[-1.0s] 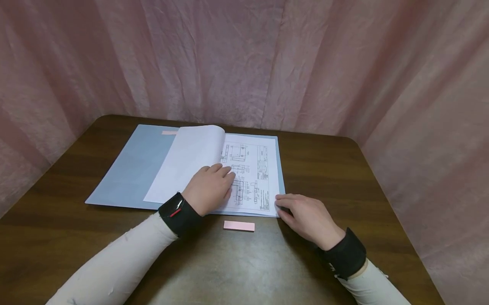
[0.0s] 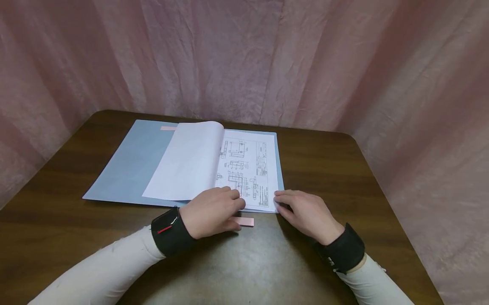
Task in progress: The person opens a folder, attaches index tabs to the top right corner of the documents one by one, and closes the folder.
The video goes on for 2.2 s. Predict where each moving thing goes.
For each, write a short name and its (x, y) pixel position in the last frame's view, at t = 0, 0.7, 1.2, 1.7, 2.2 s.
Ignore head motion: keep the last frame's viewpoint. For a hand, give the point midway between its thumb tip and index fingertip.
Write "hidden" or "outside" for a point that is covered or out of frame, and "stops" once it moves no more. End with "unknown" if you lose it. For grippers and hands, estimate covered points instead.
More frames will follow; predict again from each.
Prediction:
pad of pink index tabs: (241, 222) (241, 221) (242, 222) (246, 215) (255, 192)
left hand: (239, 220) (234, 222) (234, 221) (238, 214) (245, 195)

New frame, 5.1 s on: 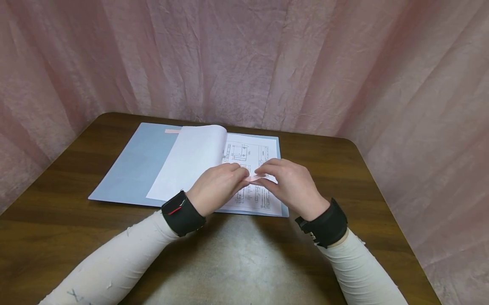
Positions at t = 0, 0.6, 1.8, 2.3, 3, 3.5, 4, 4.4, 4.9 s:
pad of pink index tabs: (252, 181) (252, 184) (251, 191) (253, 202) (253, 221) (251, 223) (251, 223) (246, 223) (246, 223)
single pink index tab: (257, 175) (253, 179) (258, 174) (266, 166) (266, 168) (265, 168) (265, 167) (263, 169) (269, 164)
left hand: (246, 182) (247, 183) (248, 191) (247, 204) (246, 219) (242, 221) (243, 221) (242, 204) (231, 193)
right hand: (254, 179) (252, 182) (261, 173) (269, 167) (270, 168) (271, 168) (269, 169) (266, 171) (271, 166)

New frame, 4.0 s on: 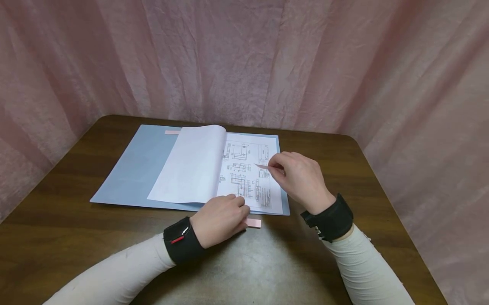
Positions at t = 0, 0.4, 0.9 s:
left hand: (243, 221) (242, 203) (231, 193)

